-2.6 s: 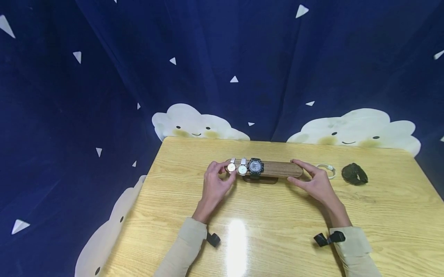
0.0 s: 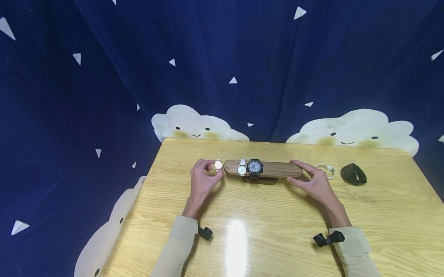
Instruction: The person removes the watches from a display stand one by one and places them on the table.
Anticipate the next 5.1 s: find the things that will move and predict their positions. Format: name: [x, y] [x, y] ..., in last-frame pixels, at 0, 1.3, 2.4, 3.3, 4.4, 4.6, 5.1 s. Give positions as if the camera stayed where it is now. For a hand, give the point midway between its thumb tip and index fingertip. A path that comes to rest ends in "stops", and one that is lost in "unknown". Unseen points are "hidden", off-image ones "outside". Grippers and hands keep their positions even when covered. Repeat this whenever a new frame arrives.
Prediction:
small rose-gold watch with pale strap: [218, 165] [209, 166] [208, 168] [206, 169] [204, 169] stops
left hand: [221, 167] [212, 167] [211, 170] [208, 170] [207, 171] [207, 169] [216, 163]

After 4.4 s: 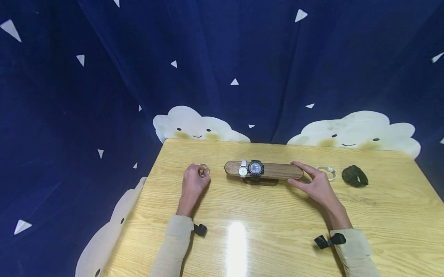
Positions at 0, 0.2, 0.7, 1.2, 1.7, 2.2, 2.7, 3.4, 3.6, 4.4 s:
left hand: [207, 172] [208, 170] [217, 164] [232, 168] [241, 171] [245, 172] [246, 172] [243, 171] stops

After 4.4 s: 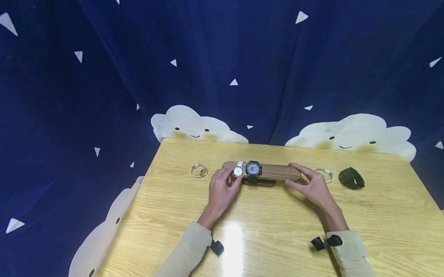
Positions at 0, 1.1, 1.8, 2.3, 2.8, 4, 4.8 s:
white watch with round white dial: [238, 171] [232, 170] [231, 170] [229, 169] [226, 168] [215, 163] [195, 158]
left hand: [241, 171] [235, 170] [233, 169] [232, 169] [229, 168] [217, 163] [197, 159]

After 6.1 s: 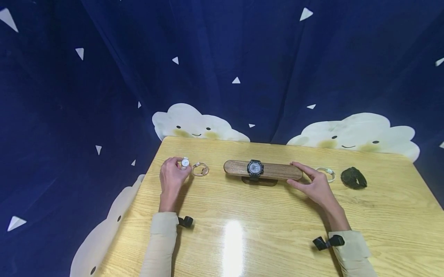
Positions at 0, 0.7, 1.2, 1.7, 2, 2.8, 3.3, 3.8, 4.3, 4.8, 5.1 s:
left hand: [188, 163] [187, 166] [187, 167] [185, 168] [186, 168] [215, 159] [248, 168] [257, 168] stops

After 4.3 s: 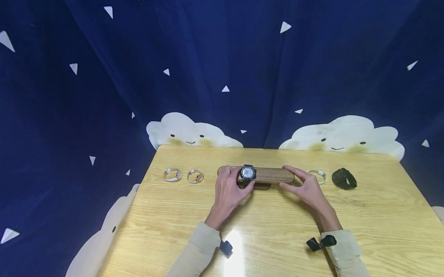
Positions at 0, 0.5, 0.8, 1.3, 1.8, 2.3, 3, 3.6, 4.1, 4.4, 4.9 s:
chunky black sports watch with light dial: [248, 173] [247, 173] [247, 172] [246, 172] [245, 172] [242, 172] [236, 171] [233, 171] [230, 172] [227, 171] [222, 170]
left hand: [249, 175] [249, 175] [248, 175] [248, 175] [247, 174] [245, 174] [238, 173] [235, 174] [232, 176] [228, 176] [224, 175]

